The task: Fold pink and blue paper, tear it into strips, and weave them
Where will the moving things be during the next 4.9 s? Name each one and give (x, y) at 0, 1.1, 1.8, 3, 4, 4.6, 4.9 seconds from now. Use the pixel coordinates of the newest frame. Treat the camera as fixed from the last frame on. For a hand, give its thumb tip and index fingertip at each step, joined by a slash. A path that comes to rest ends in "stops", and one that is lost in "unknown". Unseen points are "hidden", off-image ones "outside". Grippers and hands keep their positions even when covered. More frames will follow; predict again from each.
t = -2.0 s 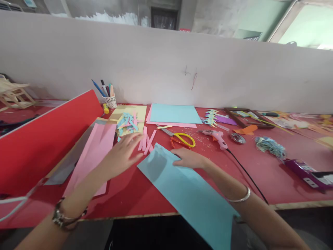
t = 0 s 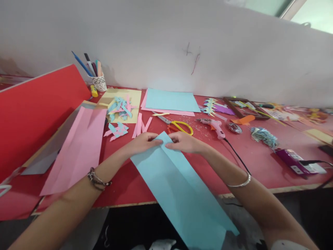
creased light blue paper sheet: (180, 189) (181, 165) (170, 171) (164, 179) (160, 187) (185, 200) (190, 193)
left hand: (164, 142)/(160, 147) (150, 131)/(154, 134) (140, 143)/(142, 146) (135, 156)/(134, 159) (121, 162)/(122, 166) (157, 145)/(153, 142) (155, 155)/(159, 148)
right hand: (165, 146)/(169, 149) (174, 157)/(175, 153) (177, 161)/(174, 156) (175, 163)/(172, 157) (215, 162)/(220, 166) (168, 161)/(167, 159) (175, 149)/(175, 154)

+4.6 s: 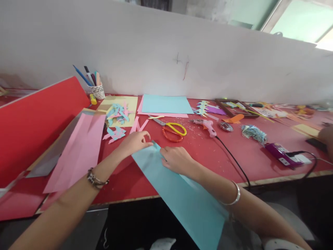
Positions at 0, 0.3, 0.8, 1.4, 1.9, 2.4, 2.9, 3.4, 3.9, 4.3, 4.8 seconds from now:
creased light blue paper sheet: (180, 193) (184, 187) (180, 188) (181, 191) (176, 193) (175, 194) (175, 196) stops
left hand: (152, 144)/(149, 142) (151, 154)/(154, 148) (153, 153)/(154, 142) (152, 151)/(152, 142) (149, 152)/(149, 143) (150, 152)/(151, 142) (151, 153)/(151, 143) (153, 158)/(154, 145) stops
right hand: (163, 158)/(162, 157) (169, 148)/(170, 152) (158, 140)/(160, 141) (158, 136)/(161, 142) (154, 138)/(157, 144) (154, 140)/(159, 145) (156, 140)/(160, 147) (158, 143)/(163, 150) (156, 141)/(161, 147) stops

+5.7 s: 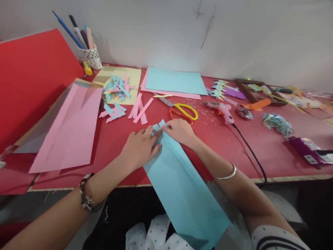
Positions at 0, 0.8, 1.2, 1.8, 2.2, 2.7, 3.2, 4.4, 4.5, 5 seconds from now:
creased light blue paper sheet: (182, 186) (182, 187) (183, 187) (182, 187) (182, 187) (182, 187) (181, 185) (178, 169) (176, 167) (176, 170)
left hand: (159, 144)/(160, 129) (159, 144)/(160, 129) (159, 143)/(161, 129) (159, 143)/(160, 129) (159, 144)/(160, 130) (159, 144)/(160, 129) (159, 144)/(160, 129) (162, 118)/(158, 115) (163, 118)/(159, 119) (160, 116)/(150, 125)
right hand: (164, 126)/(167, 133) (164, 127)/(167, 133) (165, 126)/(167, 133) (165, 127)/(168, 133) (164, 129)/(168, 135) (165, 128)/(168, 135) (166, 130)/(173, 137) (167, 120)/(176, 126) (166, 120)/(175, 126) (164, 124)/(171, 131)

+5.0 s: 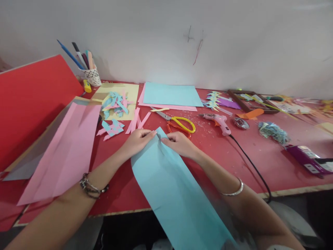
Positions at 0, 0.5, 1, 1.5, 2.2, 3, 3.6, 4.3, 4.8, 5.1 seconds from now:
creased light blue paper sheet: (176, 190) (176, 192) (172, 181) (173, 177) (152, 126) (157, 102) (168, 92) (153, 103) (148, 98) (149, 94)
right hand: (162, 140)/(169, 147) (161, 140)/(172, 144) (169, 131)/(175, 138) (178, 121)/(179, 129) (177, 121)/(177, 121) (173, 125)/(169, 126) (163, 133)/(167, 136) (160, 141)/(161, 147) (161, 141)/(161, 146) (159, 141)/(165, 148)

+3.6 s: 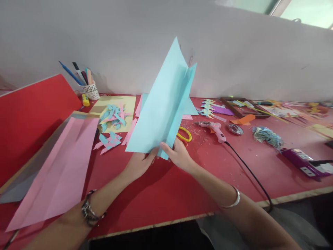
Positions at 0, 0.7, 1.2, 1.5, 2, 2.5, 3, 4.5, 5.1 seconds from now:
creased light blue paper sheet: (162, 106) (148, 116) (144, 112) (145, 108) (144, 111) (141, 122) (141, 128) (134, 121) (136, 119)
right hand: (159, 144)/(164, 147) (156, 152)/(158, 158) (157, 152)/(158, 158) (156, 153)/(162, 159) (159, 154)/(161, 161) (158, 151)/(162, 159) (159, 149)/(163, 157) (157, 148)/(157, 157) (158, 147)/(162, 156)

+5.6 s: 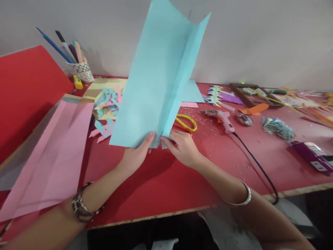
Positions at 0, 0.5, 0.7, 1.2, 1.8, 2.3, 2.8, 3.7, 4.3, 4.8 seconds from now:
creased light blue paper sheet: (157, 78) (150, 66) (150, 66) (150, 65) (150, 66) (165, 78) (161, 90) (136, 80) stops
left hand: (154, 133)/(150, 150) (152, 129)/(146, 152) (152, 129)/(146, 152) (151, 129)/(144, 151) (152, 129)/(144, 152) (147, 128)/(143, 139) unknown
right hand: (162, 137)/(172, 148) (163, 134)/(172, 147) (162, 134)/(173, 146) (163, 133)/(169, 146) (163, 134)/(169, 146) (167, 130)/(175, 141) (165, 138)/(171, 144) (165, 136)/(178, 141) (163, 138)/(174, 144) (163, 141)/(177, 145)

